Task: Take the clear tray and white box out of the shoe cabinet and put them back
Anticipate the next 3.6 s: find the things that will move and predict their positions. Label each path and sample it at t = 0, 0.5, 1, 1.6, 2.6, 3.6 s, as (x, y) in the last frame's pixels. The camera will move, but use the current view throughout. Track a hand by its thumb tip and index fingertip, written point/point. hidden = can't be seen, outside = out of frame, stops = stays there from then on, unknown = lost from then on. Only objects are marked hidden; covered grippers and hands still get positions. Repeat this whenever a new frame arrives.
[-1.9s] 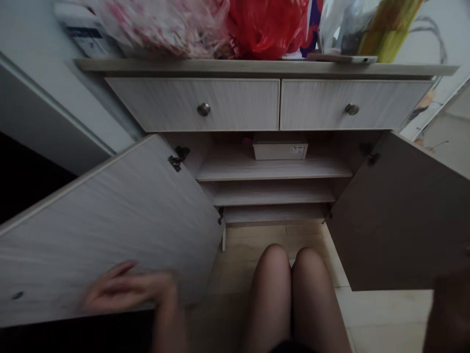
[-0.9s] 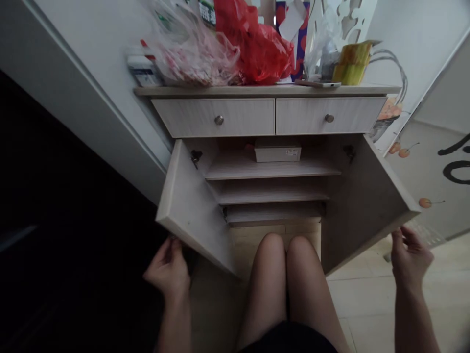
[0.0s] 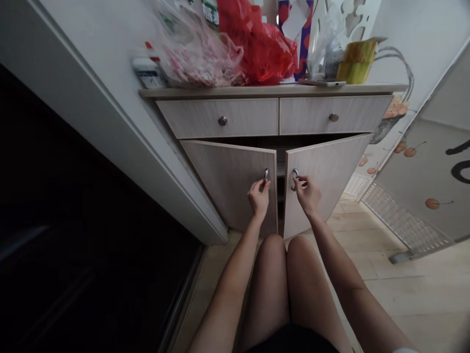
left hand: (268, 182)/(267, 182) (273, 171)/(272, 171) (274, 166)/(273, 165) (275, 165)/(274, 165) (267, 181)/(267, 168) (266, 181)/(267, 179)
right hand: (297, 178)/(298, 180) (288, 166)/(290, 169) (285, 161)/(287, 164) (284, 160)/(286, 162) (296, 180)/(296, 164) (296, 180)/(297, 179)

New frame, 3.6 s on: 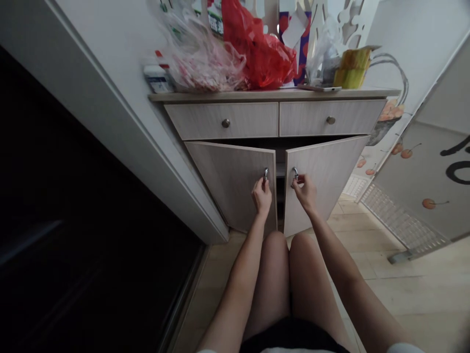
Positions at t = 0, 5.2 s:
left-hinged wood-grain cabinet door: (239, 184) (145, 218)
right-hinged wood-grain cabinet door: (322, 183) (372, 205)
left hand: (266, 180)/(267, 178) (238, 162)/(231, 160)
right hand: (295, 180)/(296, 179) (290, 155)/(288, 160)

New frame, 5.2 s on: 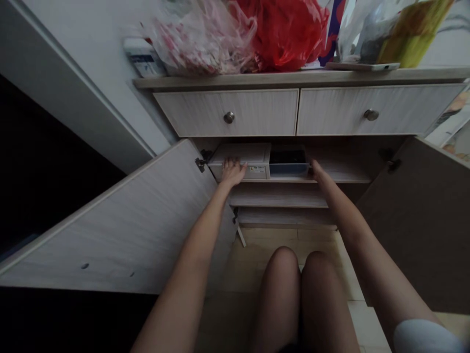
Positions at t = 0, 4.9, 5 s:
left-hinged wood-grain cabinet door: (136, 230) (185, 230) (205, 223)
right-hinged wood-grain cabinet door: (419, 230) (419, 235) (397, 226)
clear plastic tray: (289, 163) (303, 169) (303, 169)
dark folded umbrella: (287, 158) (358, 168) (358, 168)
left hand: (245, 163)/(238, 159) (122, 287)/(138, 265) (172, 266)/(173, 254)
right hand: (307, 155)/(304, 161) outside/(467, 286) (466, 276)/(437, 268)

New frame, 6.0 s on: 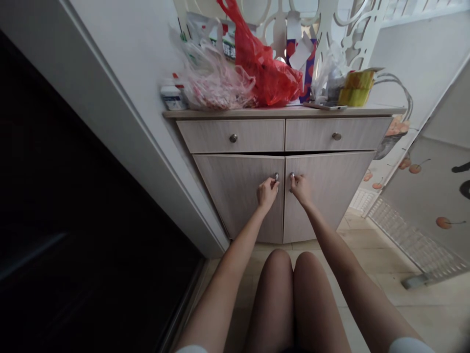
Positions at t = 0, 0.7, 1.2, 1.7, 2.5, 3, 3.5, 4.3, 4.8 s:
left-hinged wood-grain cabinet door: (244, 197) (243, 194) (243, 196) (243, 196) (243, 196) (244, 195) (243, 199) (209, 228) (181, 237)
right-hinged wood-grain cabinet door: (324, 195) (325, 192) (325, 195) (325, 195) (325, 195) (325, 195) (326, 198) (356, 222) (399, 232)
left hand: (277, 183)/(277, 183) (279, 176)/(278, 176) (278, 178)/(278, 175) (256, 182)/(265, 201) (266, 176)/(271, 196) (277, 178)/(278, 180) (273, 196)/(273, 197) (196, 253)/(195, 249) (150, 261)/(149, 260)
right hand: (292, 176)/(292, 181) (290, 170)/(291, 175) (291, 170)/(291, 174) (311, 176)/(309, 194) (308, 173)/(304, 191) (289, 172)/(289, 177) (297, 190)/(296, 192) (379, 244)/(372, 237) (447, 256)/(448, 256)

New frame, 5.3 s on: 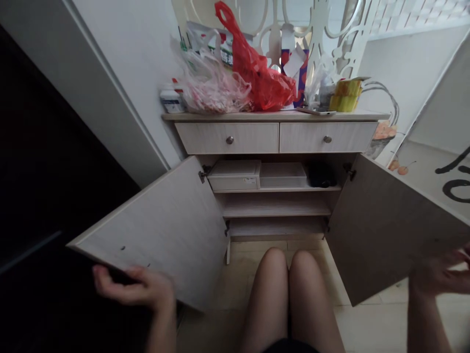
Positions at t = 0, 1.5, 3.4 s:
clear plastic tray: (283, 176) (295, 195) (289, 233)
left hand: (138, 263)/(120, 258) (268, 207)/(270, 206) (256, 229)/(260, 224)
right hand: (453, 251)/(463, 239) (323, 206)/(321, 207) (314, 186)/(315, 179)

